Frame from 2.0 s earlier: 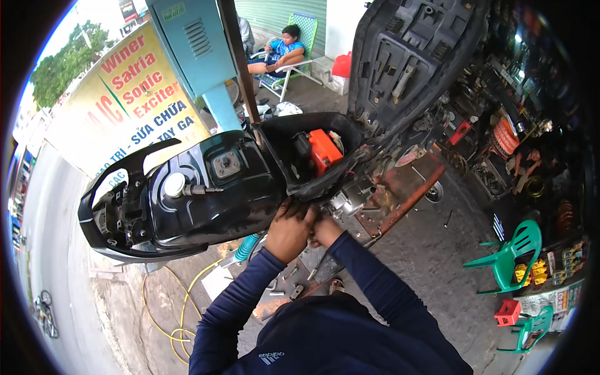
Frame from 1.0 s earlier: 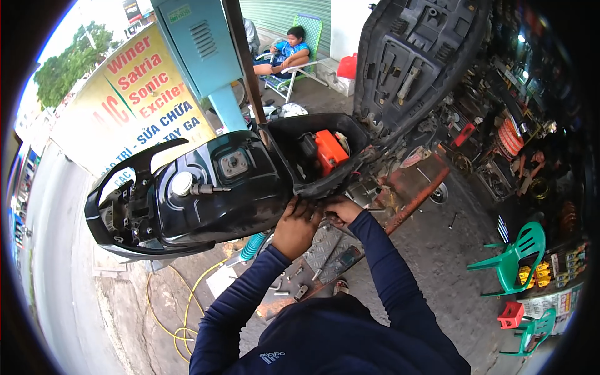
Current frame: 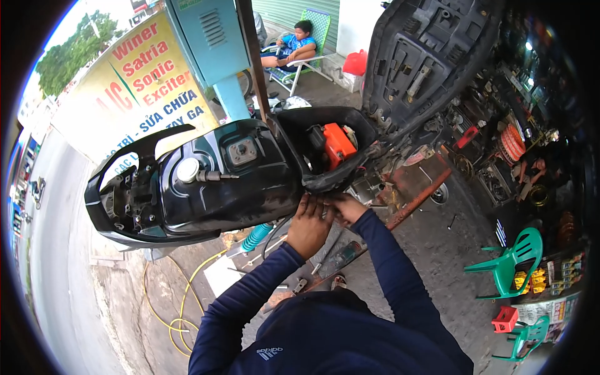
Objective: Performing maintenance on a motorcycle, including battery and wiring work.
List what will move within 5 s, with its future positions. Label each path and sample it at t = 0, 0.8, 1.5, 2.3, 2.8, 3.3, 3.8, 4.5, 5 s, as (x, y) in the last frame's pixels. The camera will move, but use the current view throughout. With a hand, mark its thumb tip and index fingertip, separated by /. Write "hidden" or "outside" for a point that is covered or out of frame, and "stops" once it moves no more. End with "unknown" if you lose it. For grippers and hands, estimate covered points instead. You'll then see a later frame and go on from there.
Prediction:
right hand: (326, 201)/(325, 205) (312, 213)/(317, 208) (320, 214)/(319, 218) (341, 193)/(340, 203) (338, 191)/(344, 204) (313, 223)/(311, 231) (333, 210)/(333, 218) (340, 196)/(341, 200) (341, 197)/(340, 201)

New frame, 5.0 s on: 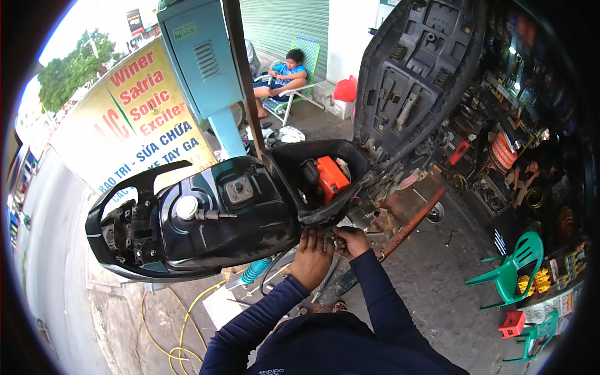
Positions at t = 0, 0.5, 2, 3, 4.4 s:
small metal wrench: (336, 237) hidden hidden hidden (318, 226)
left hand: (326, 252)/(328, 237) (318, 250)/(323, 235) (321, 252)/(327, 236) (295, 263)/(297, 251) (305, 264)/(303, 241)
right hand: (335, 227)/(334, 231) (323, 245)/(323, 254) (328, 230)/(332, 237) (321, 229)/(323, 231) (327, 230)/(327, 224)

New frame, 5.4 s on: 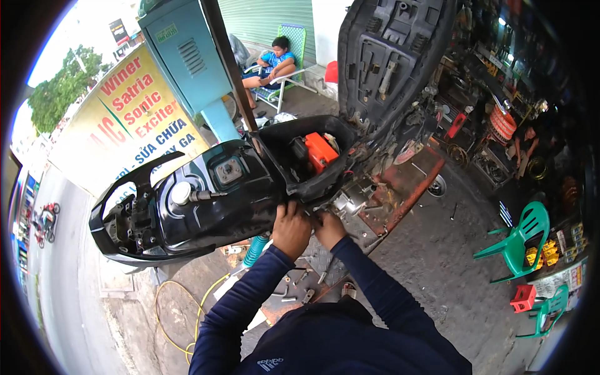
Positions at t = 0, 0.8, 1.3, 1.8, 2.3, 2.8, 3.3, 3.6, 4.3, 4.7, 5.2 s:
small metal wrench: (316, 217) (316, 217) (312, 210) (308, 206) (308, 203) (311, 204) (318, 211) (318, 214) (328, 260) (319, 245) (330, 240)
left hand: (305, 224)/(300, 217) (305, 229)/(300, 226) (308, 226)/(302, 222) (276, 211)/(272, 190) (278, 203)/(270, 176) (276, 204)/(271, 182) (279, 199)/(275, 182) (283, 203)/(276, 181) (286, 197)/(288, 185) (198, 206)/(200, 201) (272, 253)/(263, 249)
right hand: (311, 219)/(312, 217) (315, 218)/(315, 222) (314, 210)/(314, 209) (312, 209)/(324, 214) (311, 206)/(327, 218) (316, 207)/(331, 223) (317, 210)/(331, 225) (314, 214)/(324, 224) (332, 262)/(333, 279) (324, 251)/(328, 264) (333, 249)/(331, 251)

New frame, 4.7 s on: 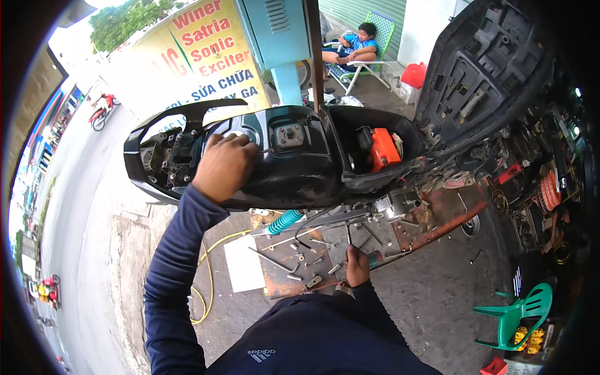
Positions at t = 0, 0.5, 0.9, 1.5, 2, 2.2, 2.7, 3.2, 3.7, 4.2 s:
small metal wrench: (349, 238) (361, 238) (395, 246) (347, 119) (321, 108) (314, 108) (316, 115) (311, 111) (312, 107) (311, 107)
black fuel hose with connector: hidden hidden hidden hidden (307, 113) (305, 114) (295, 121) (289, 125) (292, 124) (302, 121)
left hand: (247, 159)/(250, 155) (302, 231)/(295, 223) (308, 206)/(308, 199) (304, 109)/(307, 109) (301, 113)/(301, 112) (302, 115)/(300, 115) (282, 127)/(286, 124) (285, 123)/(285, 122) (285, 125)/(286, 123) (291, 136)/(290, 131)
right hand: (351, 246)/(350, 260) (360, 247)/(357, 249) (390, 249)/(390, 250) (334, 134)/(339, 128) (316, 116)/(317, 113) (314, 118)/(314, 117) (310, 123)/(311, 116) (312, 124)/(311, 117) (312, 123)/(313, 116) (319, 118)/(313, 116)

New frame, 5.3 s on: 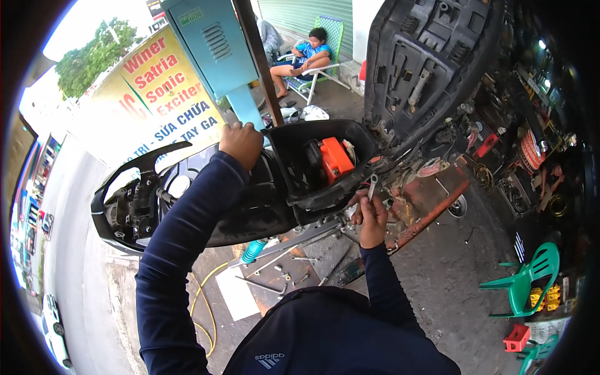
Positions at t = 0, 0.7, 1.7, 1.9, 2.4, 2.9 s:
small metal wrench: (372, 188) (381, 253) hidden hidden hidden hidden
left hand: (263, 150)/(259, 145) (293, 226)/(299, 212) outside outside (151, 334)/(152, 331) (150, 249)/(152, 248)
right hand: (364, 198)/(357, 196) (383, 253)/(376, 252) (337, 288)/(341, 293) (298, 320)/(304, 322) (227, 303)/(232, 306) (176, 242)/(180, 245)

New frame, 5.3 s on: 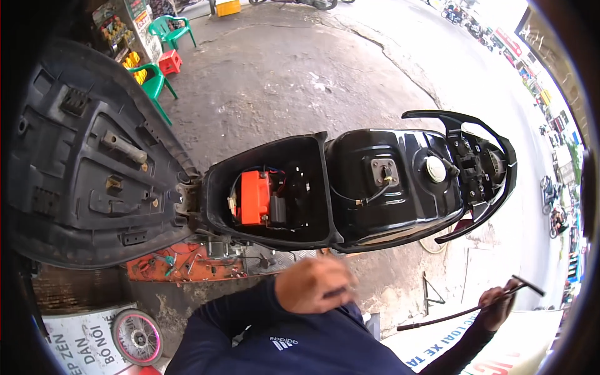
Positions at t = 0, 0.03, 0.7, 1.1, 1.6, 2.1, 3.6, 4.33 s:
black T-handle socket wrench: (472, 310) (477, 310) (304, 112) (288, 110) (281, 115) (285, 114) (277, 163) (265, 199)
left hand: (351, 293)/(357, 271) (346, 281)/(351, 255) (342, 248)/(329, 199) (351, 249)/(324, 197) (301, 144)/(291, 140) (306, 148)/(300, 140) (305, 202)/(294, 199) (314, 219)/(306, 209)
right hand: (507, 293)/(503, 278) (520, 293)/(520, 270) (298, 90)/(302, 92) (273, 94)/(274, 102) (271, 113)/(268, 110) (272, 114)/(271, 110) (271, 160)/(269, 164) (281, 221)/(272, 202)

